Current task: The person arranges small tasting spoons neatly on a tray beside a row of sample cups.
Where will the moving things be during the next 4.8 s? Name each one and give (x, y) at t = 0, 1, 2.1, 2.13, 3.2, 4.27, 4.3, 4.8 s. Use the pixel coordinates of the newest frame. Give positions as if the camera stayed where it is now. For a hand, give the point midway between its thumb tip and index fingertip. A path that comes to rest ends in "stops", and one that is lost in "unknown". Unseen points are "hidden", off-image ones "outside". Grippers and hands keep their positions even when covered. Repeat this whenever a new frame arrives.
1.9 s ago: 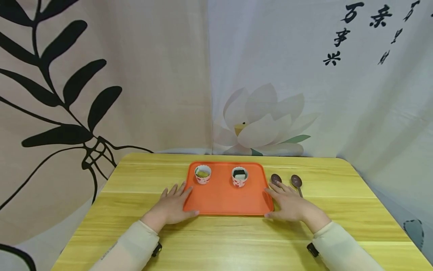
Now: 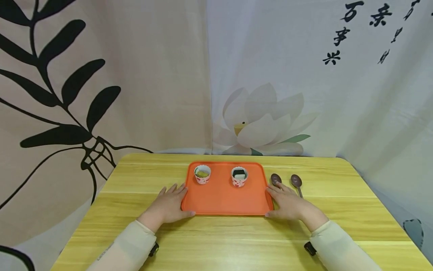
right hand: (262, 200) (271, 194) (288, 188) (288, 188) (296, 191) (297, 193) stops

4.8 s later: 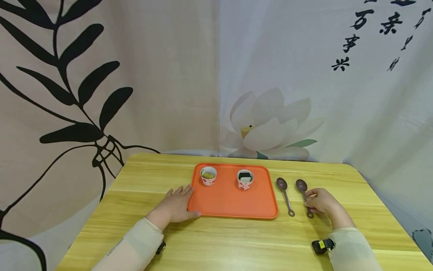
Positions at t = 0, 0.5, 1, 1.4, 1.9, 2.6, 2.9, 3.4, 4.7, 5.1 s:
brown tasting spoon: (304, 196) (304, 197) (304, 197) (305, 196) (302, 193) (299, 188) (297, 187) (291, 183) (268, 178) (262, 179)
right hand: (301, 199) (300, 200) (300, 200) (301, 198) (299, 196) (295, 192) (292, 191) (286, 188) (263, 181) (257, 181)

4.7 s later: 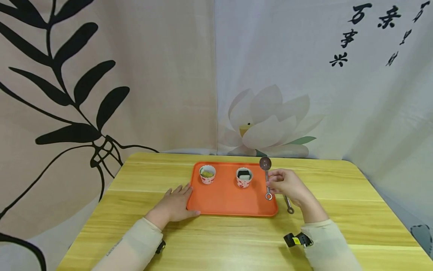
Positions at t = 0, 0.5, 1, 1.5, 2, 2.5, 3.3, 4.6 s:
brown tasting spoon: (267, 176) (260, 177) (254, 178) (246, 180) (237, 181) (232, 183) (227, 186) (222, 189)
right hand: (262, 179) (256, 179) (250, 181) (242, 183) (233, 184) (227, 185) (223, 187) (218, 191)

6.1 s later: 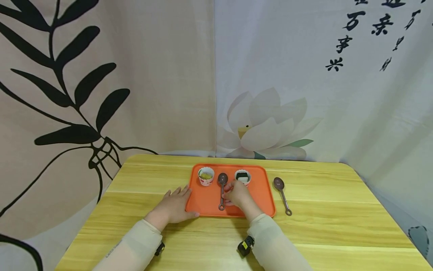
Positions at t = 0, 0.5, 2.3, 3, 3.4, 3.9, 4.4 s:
right hand: (220, 194) (221, 193) (237, 190) (248, 190) (254, 188) (262, 187) (269, 186)

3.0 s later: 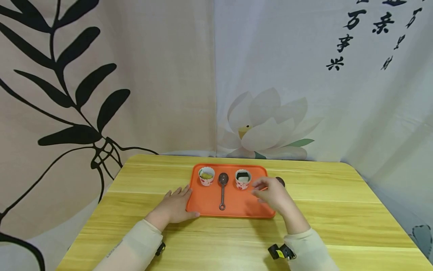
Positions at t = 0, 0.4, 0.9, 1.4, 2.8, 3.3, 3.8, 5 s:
right hand: (248, 189) (254, 188) (262, 187) (269, 186) (279, 190) (279, 192) (280, 193) (278, 196)

